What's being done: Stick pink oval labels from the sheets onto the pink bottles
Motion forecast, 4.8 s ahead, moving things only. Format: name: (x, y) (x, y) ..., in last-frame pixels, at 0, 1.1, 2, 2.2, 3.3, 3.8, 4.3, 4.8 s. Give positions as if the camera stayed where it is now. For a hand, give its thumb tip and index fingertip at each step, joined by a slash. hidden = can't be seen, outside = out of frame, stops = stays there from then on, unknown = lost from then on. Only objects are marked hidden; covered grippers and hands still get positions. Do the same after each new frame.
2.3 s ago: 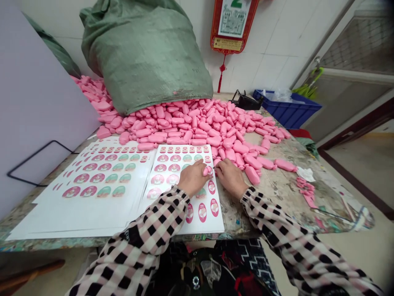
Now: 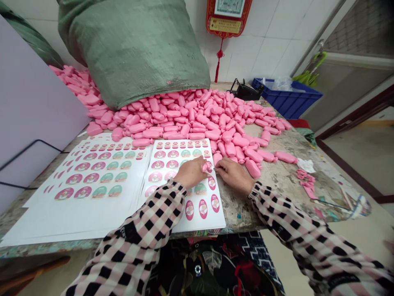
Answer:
pink plastic bottle: (206, 168) (206, 168) (191, 168) (194, 176) (198, 184) (177, 180) (125, 277) hidden
pink plastic bottle: (239, 154) (239, 154) (239, 154) (239, 154) (239, 154) (239, 154) (233, 164) (240, 170)
pink oval label: (210, 166) (210, 166) (216, 164) (203, 176) (198, 185) (176, 176) (122, 285) hidden
left hand: (209, 175)/(207, 168) (210, 177)/(210, 164) (191, 153)/(199, 160) (186, 154)/(201, 165) (183, 161)/(201, 175) (185, 175)/(185, 171) (141, 282)/(138, 251) (102, 290)/outside
right hand: (217, 169)/(217, 171) (214, 165)/(217, 166) (221, 165)/(223, 167) (211, 174)/(215, 176) (205, 184)/(208, 184) (216, 189)/(218, 189) (230, 164)/(235, 161) (237, 176)/(242, 166)

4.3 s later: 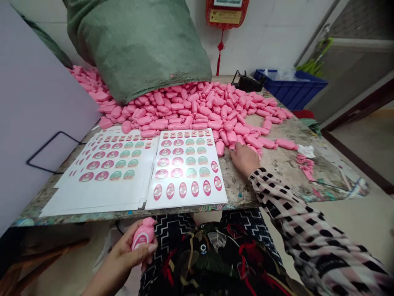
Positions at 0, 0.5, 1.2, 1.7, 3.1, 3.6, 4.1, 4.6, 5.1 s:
pink plastic bottle: (234, 148) (239, 155) (191, 192) (209, 165) (209, 166) hidden hidden hidden hidden
left hand: (156, 239)/(152, 219) (123, 253)/(114, 259) (204, 191)/(201, 187) (214, 174)/(210, 167) (215, 176)/(212, 165) stops
right hand: (232, 149)/(236, 147) (238, 160)/(243, 151) (226, 166)/(221, 165) (223, 160)/(222, 161) (223, 169)/(224, 170) (223, 170)/(224, 172) (225, 167)/(225, 169) (224, 164)/(224, 166) (224, 162)/(223, 163)

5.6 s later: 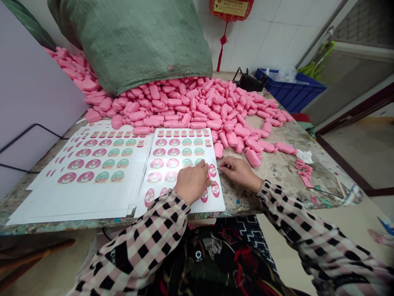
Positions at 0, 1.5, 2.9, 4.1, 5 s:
pink plastic bottle: hidden (207, 174) (200, 186) hidden (198, 188)
pink oval label: (212, 170) (213, 171) (204, 186) (200, 192) (197, 190)
left hand: (212, 182)/(209, 168) (214, 183)/(211, 164) (192, 162)/(211, 168) unknown
right hand: (221, 169)/(221, 170) (216, 168)/(220, 169) (210, 184)/(216, 185) (205, 190)/(210, 191) (197, 199)/(206, 189)

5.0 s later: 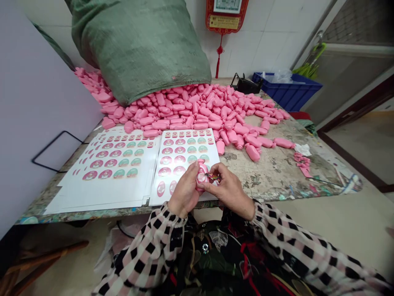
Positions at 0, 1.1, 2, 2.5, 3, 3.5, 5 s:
pink plastic bottle: (252, 152) (250, 150) (211, 184) stops
right hand: (201, 184)/(210, 177) (249, 152)/(255, 148) (229, 174)/(228, 174) (226, 173)/(226, 175) (226, 174)/(226, 175) (227, 179)/(227, 181) (224, 172)/(224, 174)

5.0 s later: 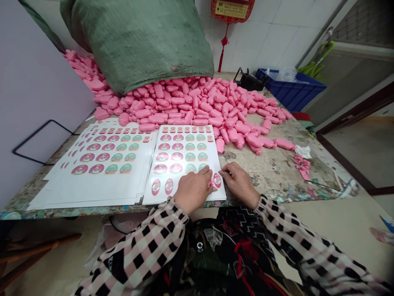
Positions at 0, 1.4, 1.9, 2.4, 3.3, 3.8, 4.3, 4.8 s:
pink plastic bottle: (209, 184) (202, 177) (200, 184) (199, 185) (200, 187) (174, 218) hidden hidden
pink plastic bottle: (220, 146) (220, 146) (220, 146) (220, 146) (220, 146) (220, 146) (221, 144) (217, 175)
pink oval label: (217, 180) (224, 174) (201, 185) (199, 186) (201, 187) (172, 221) hidden hidden
left hand: (214, 189)/(213, 173) (213, 179)/(209, 168) (189, 162)/(210, 168) (188, 162)/(210, 168) (215, 194)/(208, 177) (179, 208)/(184, 200) unknown
right hand: (223, 173)/(223, 175) (229, 173)/(232, 176) (207, 182)/(212, 185) (206, 183)/(210, 185) (218, 181)/(220, 177) (211, 165)/(214, 161) (218, 144)/(225, 141) (218, 176)/(219, 166)

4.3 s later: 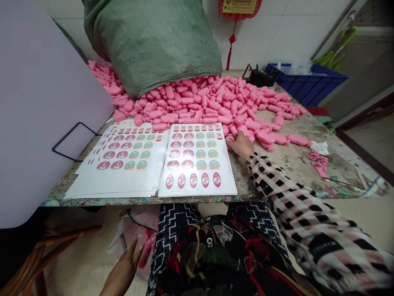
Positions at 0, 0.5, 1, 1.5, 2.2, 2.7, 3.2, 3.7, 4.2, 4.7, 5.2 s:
pink plastic bottle: (230, 141) (228, 170) (203, 185) (208, 182) (208, 183) (208, 183) (209, 182) (206, 182) (207, 180) (199, 182) (207, 183)
pink oval label: (217, 179) (217, 179) (217, 179) (217, 179) (217, 179) (217, 179) (217, 179) (217, 179) (216, 178) (216, 176) (207, 183)
right hand: (228, 141)/(235, 137) (228, 170)/(229, 160) (232, 173)/(229, 174) (224, 172)/(225, 174) (228, 184)/(226, 187) (227, 187)/(225, 190) (223, 173)/(222, 175) (226, 176)/(225, 178) (220, 176)/(225, 179) (223, 174)/(227, 177) (216, 181)/(219, 183)

